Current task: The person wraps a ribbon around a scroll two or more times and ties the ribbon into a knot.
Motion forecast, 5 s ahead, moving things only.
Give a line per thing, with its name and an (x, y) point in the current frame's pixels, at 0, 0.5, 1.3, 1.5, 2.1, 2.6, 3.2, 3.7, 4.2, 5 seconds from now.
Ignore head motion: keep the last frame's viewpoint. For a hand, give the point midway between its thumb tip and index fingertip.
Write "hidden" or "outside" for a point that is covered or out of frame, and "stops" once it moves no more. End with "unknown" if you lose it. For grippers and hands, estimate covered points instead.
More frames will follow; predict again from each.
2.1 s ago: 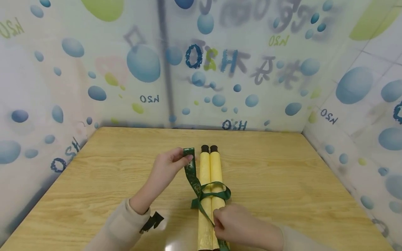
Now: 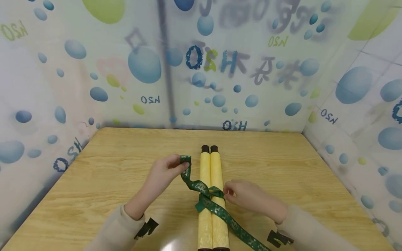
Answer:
green patterned ribbon: (206, 196) (205, 196) (204, 192) (204, 192) (216, 191) (219, 197) (217, 195) stops
left hand: (184, 167) (168, 179) (213, 213) (214, 214) (215, 198) (210, 190) (211, 188) (212, 187) (212, 188) (210, 200)
right hand: (222, 197) (214, 190) (214, 189) (213, 190) (214, 189) (216, 188) (216, 189) (219, 185) (218, 190) (218, 191)

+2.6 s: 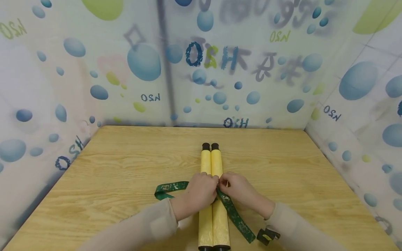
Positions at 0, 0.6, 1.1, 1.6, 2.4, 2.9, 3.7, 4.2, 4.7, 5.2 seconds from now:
green patterned ribbon: (220, 195) (218, 193) (219, 193) (218, 193) (217, 191) (212, 189) (217, 196) (216, 192) (212, 190) (213, 190)
left hand: (210, 188) (212, 185) (212, 184) (213, 186) (210, 197) (210, 216) (217, 186) (211, 186) (196, 181) (200, 188)
right hand: (216, 185) (216, 186) (219, 183) (219, 187) (219, 189) (220, 189) (220, 188) (226, 180) (220, 182) (219, 184)

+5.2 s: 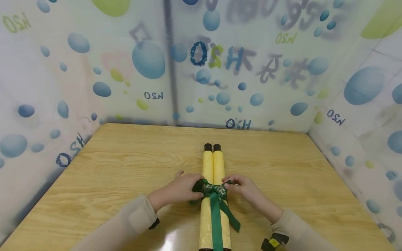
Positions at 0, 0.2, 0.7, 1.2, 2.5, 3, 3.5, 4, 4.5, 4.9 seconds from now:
left hand: (201, 189) (199, 189) (197, 185) (191, 192) (177, 198) (170, 196) (199, 195) (203, 200) (199, 231) (195, 191)
right hand: (221, 185) (223, 183) (229, 184) (234, 193) (240, 198) (244, 197) (231, 188) (212, 197) (214, 197) (225, 184)

